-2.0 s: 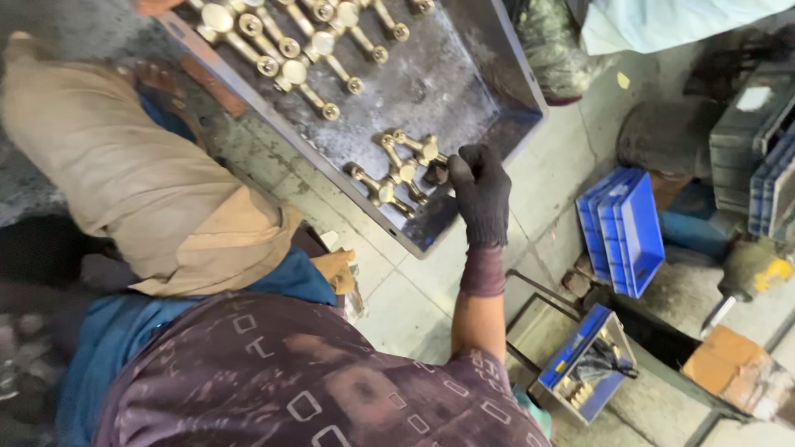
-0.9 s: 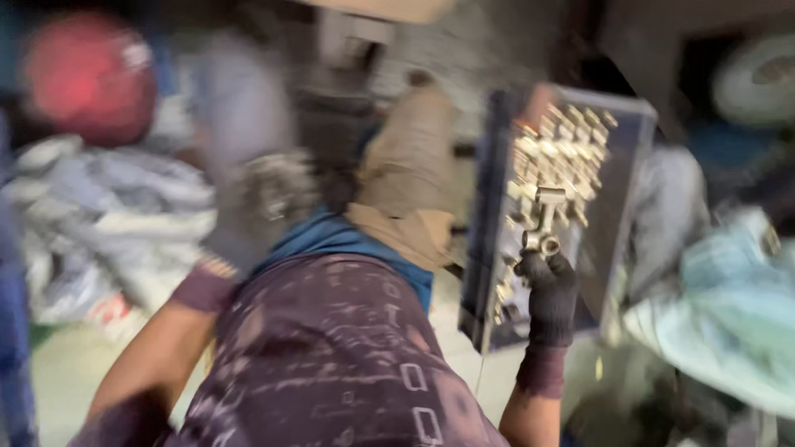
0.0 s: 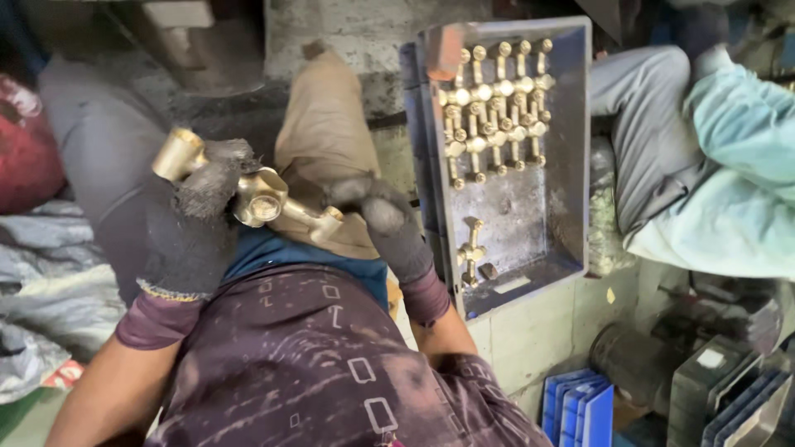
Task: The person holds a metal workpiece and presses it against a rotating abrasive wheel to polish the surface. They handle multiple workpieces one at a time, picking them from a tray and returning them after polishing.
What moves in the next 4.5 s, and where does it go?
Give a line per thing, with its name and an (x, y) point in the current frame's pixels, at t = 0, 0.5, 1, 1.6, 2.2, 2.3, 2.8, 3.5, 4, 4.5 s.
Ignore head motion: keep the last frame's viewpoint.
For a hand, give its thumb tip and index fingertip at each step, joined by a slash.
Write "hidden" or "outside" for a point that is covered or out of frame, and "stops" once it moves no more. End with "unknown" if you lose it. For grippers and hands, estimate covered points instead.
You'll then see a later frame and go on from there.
brass cross-shaped faucet body: (258, 196) (296, 199) (142, 100) (174, 81) (182, 83) (185, 83) (136, 120) (310, 202) (322, 204) (208, 135)
left hand: (239, 167)/(253, 150) (291, 181)/(269, 137) (120, 75)/(104, 62) (123, 41)/(128, 32) (167, 88)/(168, 68) (169, 90)/(169, 70) (85, 108)/(99, 100) (164, 238)/(170, 173) (249, 212)/(244, 183) (173, 159)/(149, 133)
right hand: (348, 209)/(338, 194) (345, 230)/(351, 207) (217, 145)/(207, 145) (196, 143)/(186, 112) (227, 106)/(217, 110) (221, 115)/(217, 115) (214, 139)/(200, 147) (294, 204)/(294, 185) (366, 193)/(362, 190) (425, 45)/(457, 51)

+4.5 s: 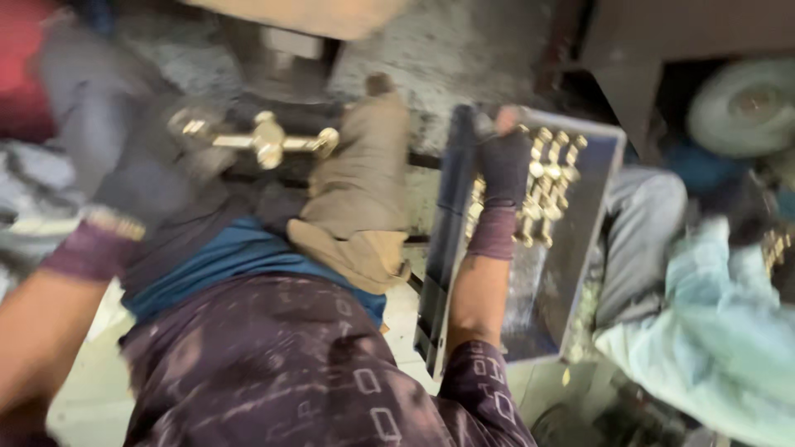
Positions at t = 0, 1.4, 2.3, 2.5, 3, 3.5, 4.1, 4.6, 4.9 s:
brass cross-shaped faucet body: (266, 140) (254, 105) (240, 134) (273, 165) (251, 203) (206, 97) (223, 94) (240, 107) (226, 92)
reddish-brown polishing compound bar: (507, 120) (335, 119) (485, 120) stops
left hand: (229, 156)/(216, 128) (226, 114)/(218, 91) (180, 132)/(166, 106) (225, 164)/(216, 135) (196, 219)/(177, 168) (160, 109)/(137, 58) (175, 72)/(173, 53) (164, 104)/(191, 84) (182, 71)/(171, 69)
right hand: (485, 114)/(510, 125) (309, 116)/(325, 112) (545, 236)/(528, 191) (509, 224)/(497, 218) (329, 230)/(327, 193) (282, 122)/(277, 86) (301, 114)/(298, 117) (310, 145)/(315, 138) (298, 104)/(299, 110)

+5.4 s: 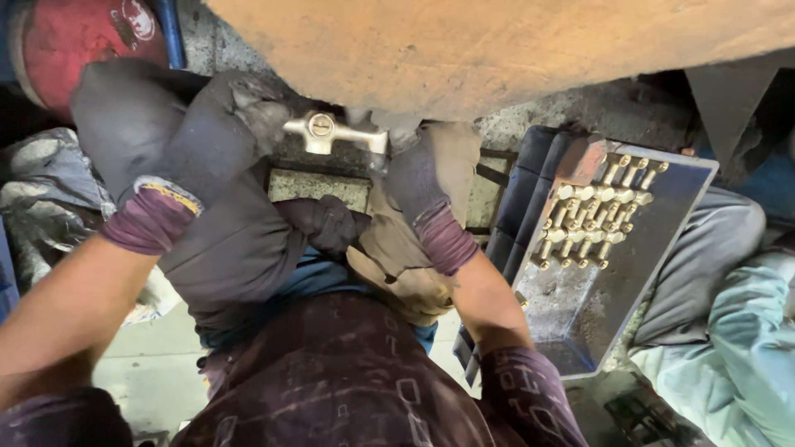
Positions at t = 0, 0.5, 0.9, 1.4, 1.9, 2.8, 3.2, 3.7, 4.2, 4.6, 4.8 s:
brass cross-shaped faucet body: (320, 129) (315, 119) (311, 117) (329, 274) (332, 152) (334, 110) (342, 131) (339, 127) (325, 105) (349, 214) (348, 272)
left hand: (282, 123)/(286, 110) (254, 128)/(269, 108) (265, 121)/(280, 107) (283, 312)/(270, 266) (297, 170)/(278, 123) (284, 123)/(308, 105) (307, 135)/(291, 95) (299, 110)/(293, 116) (280, 91)/(296, 97) (305, 230)/(292, 207) (317, 305)/(306, 270)
right hand: (371, 150)/(381, 132) (391, 117)/(368, 121) (375, 122)/(360, 135) (393, 269)/(391, 242) (393, 170)/(396, 141) (397, 144)/(394, 140) (410, 143)/(419, 126) (394, 156)/(398, 139) (372, 125)/(381, 117) (393, 181)/(379, 217) (392, 239)/(366, 263)

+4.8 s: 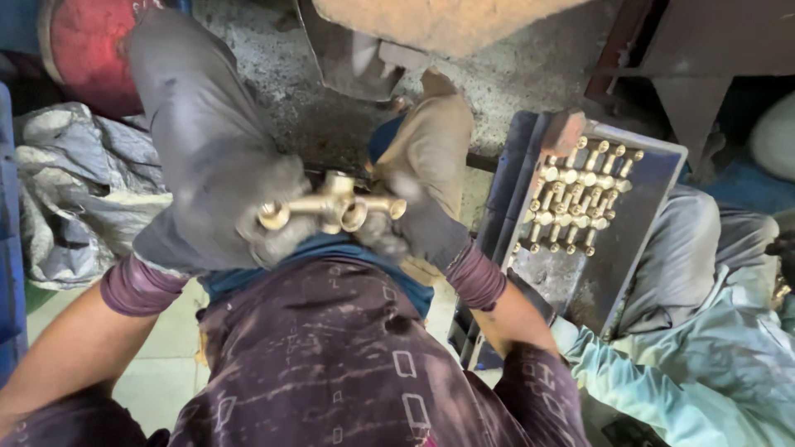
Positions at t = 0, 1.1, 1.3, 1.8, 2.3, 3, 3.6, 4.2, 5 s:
brass cross-shaped faucet body: (339, 204) (318, 87) (305, 79) (294, 65) (324, 121) (320, 93) (317, 86) (314, 94) (314, 98)
left hand: (309, 215)/(300, 175) (283, 31)/(287, 27) (286, 49)/(288, 34) (270, 55)/(273, 37) (289, 131)/(279, 90) (268, 99)/(278, 91) (269, 96)/(270, 83) (270, 82)/(273, 78) (270, 95)/(279, 103)
right hand: (381, 187)/(356, 214) (329, 127)/(328, 113) (352, 113)/(331, 107) (347, 103)/(333, 109) (386, 142)/(383, 112) (375, 102)/(363, 109) (369, 92)/(362, 101) (362, 119)/(359, 111) (363, 122)/(362, 117)

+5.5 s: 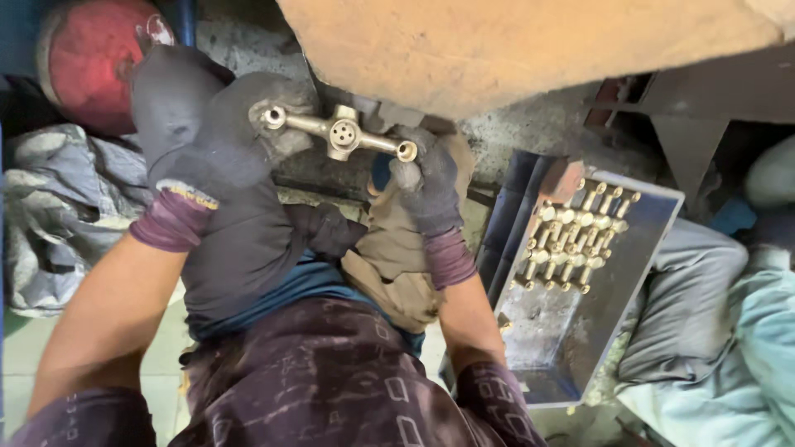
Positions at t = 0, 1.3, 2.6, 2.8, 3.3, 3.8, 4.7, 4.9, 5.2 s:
brass cross-shaped faucet body: (343, 133) (353, 126) (336, 161) (368, 228) (458, 307) (508, 371) (445, 195) (430, 139) (377, 135)
left hand: (304, 140)/(294, 92) (316, 126)/(305, 88) (286, 135)/(295, 142) (334, 250)/(317, 218) (425, 369)/(442, 301) (525, 336)/(524, 300) (368, 207)/(382, 185) (352, 179)/(367, 157) (349, 171)/(359, 147)
right hand: (396, 157)/(401, 131) (421, 147)/(429, 132) (397, 164)/(381, 154) (400, 231)/(388, 211) (467, 317)/(451, 277) (524, 376)/(504, 325) (495, 177)/(494, 160) (474, 102)/(473, 95) (441, 88)/(449, 70)

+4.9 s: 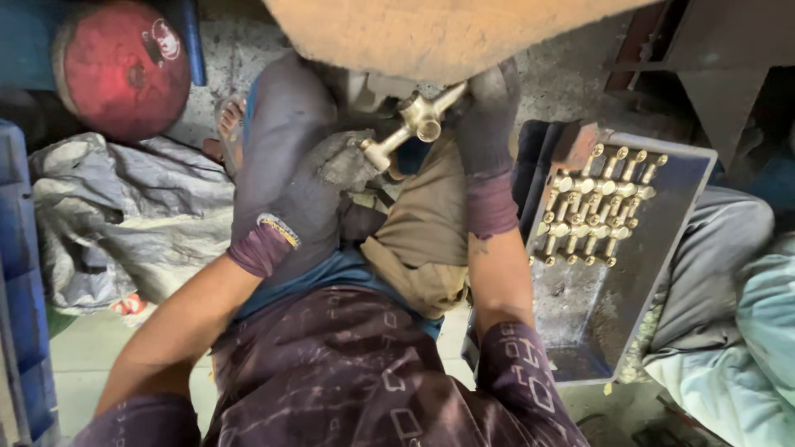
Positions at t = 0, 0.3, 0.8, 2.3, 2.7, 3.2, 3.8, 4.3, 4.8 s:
brass cross-shaped faucet body: (420, 119) (373, 125) (364, 136) (398, 134) (386, 116) (373, 106) (391, 124) (392, 135) (388, 153)
left hand: (347, 168)/(359, 145) (347, 162)/(355, 137) (351, 164)/(348, 124) (330, 97)/(341, 96) (308, 126)/(319, 120) (315, 103)/(326, 107) (323, 106)/(334, 95) (325, 136)/(329, 132) (327, 120)/(342, 142)
right hand: (461, 75)/(459, 68) (435, 70)/(441, 50) (432, 82)/(438, 60) (431, 139)/(446, 116) (445, 104)/(435, 117) (428, 93)/(420, 109) (437, 119)/(427, 126) (437, 125)/(432, 137) (425, 160)/(420, 177)

